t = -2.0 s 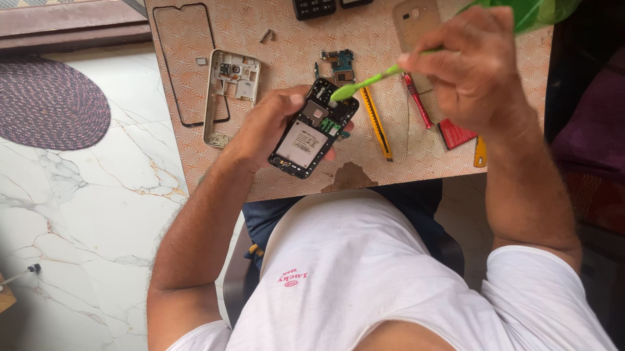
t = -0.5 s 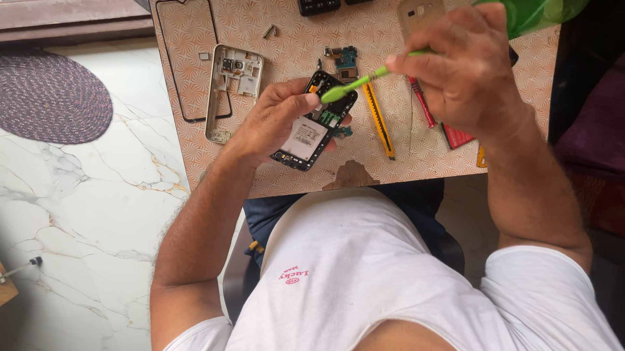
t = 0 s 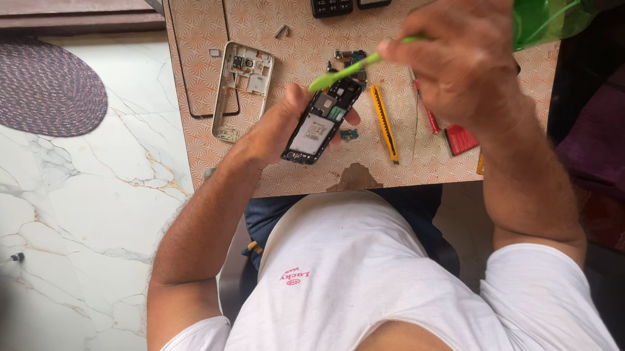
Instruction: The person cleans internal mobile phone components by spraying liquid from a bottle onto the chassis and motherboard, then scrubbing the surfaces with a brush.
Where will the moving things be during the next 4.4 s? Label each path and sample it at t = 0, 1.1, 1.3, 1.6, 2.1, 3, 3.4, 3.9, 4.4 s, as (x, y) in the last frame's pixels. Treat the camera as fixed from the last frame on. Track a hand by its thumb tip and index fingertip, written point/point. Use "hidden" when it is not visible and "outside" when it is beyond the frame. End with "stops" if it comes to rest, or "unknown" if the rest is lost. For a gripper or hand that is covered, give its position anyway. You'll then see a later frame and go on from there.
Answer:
black smartphone chassis: (321, 119) (316, 106) (311, 102) (310, 98) (311, 100) (311, 101) (310, 100) stops
green toothbrush: (373, 59) (331, 112) (333, 127) (346, 132) (341, 129) (346, 124) (347, 119) (348, 117) (354, 120)
left hand: (292, 94)/(346, 99) (268, 68)/(344, 100) (252, 61)/(337, 84) (245, 67)/(330, 74) (251, 61)/(330, 71) (251, 65)/(332, 68) (249, 60)/(332, 66) (246, 61)/(326, 67) (246, 61)/(325, 69)
right hand: (411, 49)/(390, 62) (345, 109)/(336, 115) (348, 118)/(334, 123) (365, 123)/(355, 128) (361, 118)/(354, 118) (370, 112)/(360, 115) (365, 113)/(354, 114) (367, 109)/(358, 113) (368, 118)/(357, 121)

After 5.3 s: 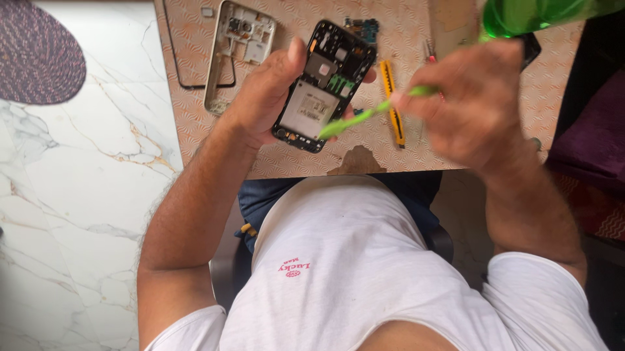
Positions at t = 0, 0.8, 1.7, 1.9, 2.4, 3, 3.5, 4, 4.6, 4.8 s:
black smartphone chassis: (324, 87) (394, 83) (333, 102) (360, 85) stops
green toothbrush: (385, 106) (516, 26) (385, 69) (403, 59) (420, 35) (422, 38) (384, 10) (360, 21) (364, 22) (391, 11)
blue phone motherboard: (362, 37) (362, 37) (362, 37) (362, 37) (362, 37) (362, 37) (362, 37) (362, 37) (362, 37) (356, 53)
left hand: (288, 45)/(355, 63) (299, 83)/(319, 67) (295, 102)/(269, 53) (293, 97)/(262, 46) (306, 94)/(275, 54) (337, 64)/(328, 39) (341, 82)/(335, 60) (337, 112)/(337, 71) (335, 74)/(330, 36) (334, 78)/(322, 48)
right hand: (415, 91)/(404, 97) (505, 43)/(505, 31) (385, 95)/(400, 63) (399, 86)/(416, 58) (415, 62)/(425, 53) (417, 70)/(427, 58) (375, 61)/(398, 14) (366, 70)/(370, 4) (369, 68)/(376, 10) (387, 49)/(399, 7)

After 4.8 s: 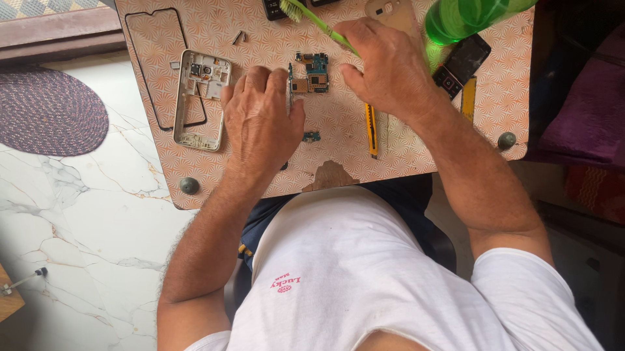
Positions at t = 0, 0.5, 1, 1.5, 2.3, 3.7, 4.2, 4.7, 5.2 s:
green toothbrush: (334, 35) (347, 35) (354, 42) (384, 35) (391, 30) (391, 49) (366, 48) (391, 78) (353, 108)
blue phone motherboard: (310, 78) (319, 75) (318, 75) (323, 65) (325, 47) (327, 78) (299, 91) (300, 124) (297, 127)
left hand: (297, 103)/(281, 79) (295, 91)/(287, 94) (298, 90)/(287, 92) (305, 81)/(299, 85) (292, 71)/(288, 76) (276, 119)/(272, 90) (285, 113)/(305, 41) (284, 137)/(313, 84) (282, 130)/(309, 89)
right hand: (340, 69)/(338, 31) (337, 67)/(344, 37) (337, 75)/(345, 49) (351, 64)/(360, 34) (353, 55)/(362, 16) (352, 84)/(361, 43) (329, 98)/(339, 66) (386, 108)/(370, 92) (356, 123)/(359, 118)

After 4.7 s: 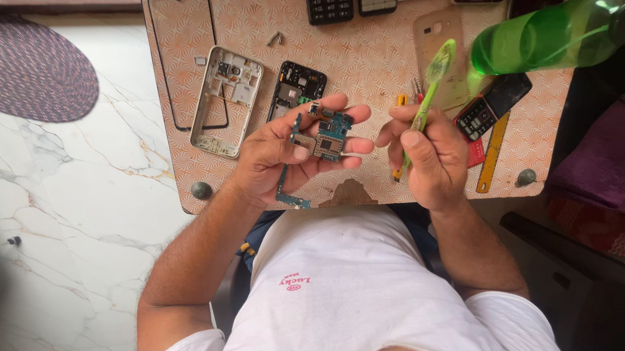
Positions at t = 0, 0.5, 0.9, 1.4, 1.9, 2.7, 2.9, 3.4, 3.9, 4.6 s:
green toothbrush: (425, 105) (375, 125) (356, 112) (357, 117) (357, 117) (357, 117) (357, 117) (355, 111) (434, 101) (417, 106)
blue phone motherboard: (321, 138) (318, 141) (313, 131) (322, 132) (282, 149) (324, 145) (334, 125) (331, 125) (333, 119) (337, 111)
yellow utility knife: (399, 138) (399, 138) (399, 138) (399, 138) (443, 138) (400, 124) (386, 112) stops
left hand: (305, 152)/(341, 98) (303, 144)/(336, 102) (308, 130)/(330, 93) (318, 131)/(336, 100) (270, 145)/(289, 112) (317, 138)/(334, 113) (328, 122)/(341, 89) (328, 122)/(333, 89) (362, 123)/(359, 80) (299, 134)/(259, 82)
right hand: (413, 134)/(398, 113) (375, 141)/(378, 135) (372, 124)/(384, 108) (399, 149)/(420, 111) (419, 141)/(424, 137) (377, 150)/(398, 129) (351, 186)/(366, 159) (360, 137)/(368, 119) (424, 132)/(435, 112) (410, 138)/(420, 119)

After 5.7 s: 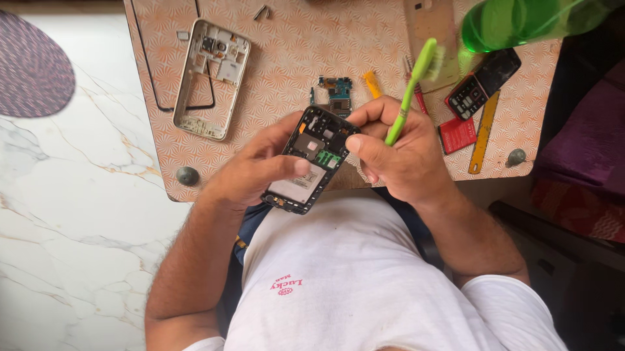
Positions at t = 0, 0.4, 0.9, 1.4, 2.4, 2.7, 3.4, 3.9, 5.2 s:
black smartphone chassis: (309, 160) (294, 159) (282, 155) (279, 148) (273, 125) (274, 127) (286, 170) (281, 150) (318, 149)
green toothbrush: (406, 105) (385, 102) (374, 94) (379, 103) (347, 126) (352, 132) (399, 125) (349, 106) (390, 109)
left hand: (306, 162)/(325, 129) (290, 148)/(324, 147) (280, 149)/(316, 104) (266, 126)/(317, 112) (309, 134)/(260, 90) (309, 129)/(262, 91) (266, 146)/(301, 105) (265, 131)/(306, 108) (327, 148)/(337, 95)
right hand: (354, 141)/(350, 125) (341, 138)/(336, 121) (382, 122)/(370, 99) (383, 127)/(382, 85) (360, 140)/(339, 111) (360, 140)/(335, 111) (405, 140)/(396, 117) (377, 123)/(346, 105) (393, 116)/(367, 105)

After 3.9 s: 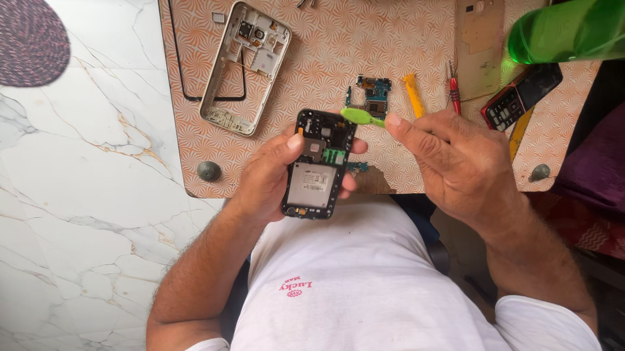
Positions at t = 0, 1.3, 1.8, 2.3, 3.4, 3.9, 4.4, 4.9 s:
black smartphone chassis: (319, 164) (349, 164) (334, 186) (333, 176) (343, 170) (345, 172) (347, 172) (351, 183)
green toothbrush: (400, 127) (431, 131) (442, 132) (404, 138) (410, 135) (407, 145) (412, 145) (468, 126)
left hand: (299, 138)/(340, 114) (361, 161)/(376, 105) (341, 192)/(370, 139) (340, 180)/(358, 136) (361, 175)/(364, 112) (362, 176)/(363, 113) (364, 173)/(365, 113) (359, 185)/(370, 133)
right hand: (415, 140)/(390, 120) (432, 134)/(413, 122) (460, 133)/(437, 124) (420, 137)/(392, 127) (409, 144)/(403, 130) (412, 147)/(403, 134) (415, 149)/(404, 137) (467, 128)/(475, 117)

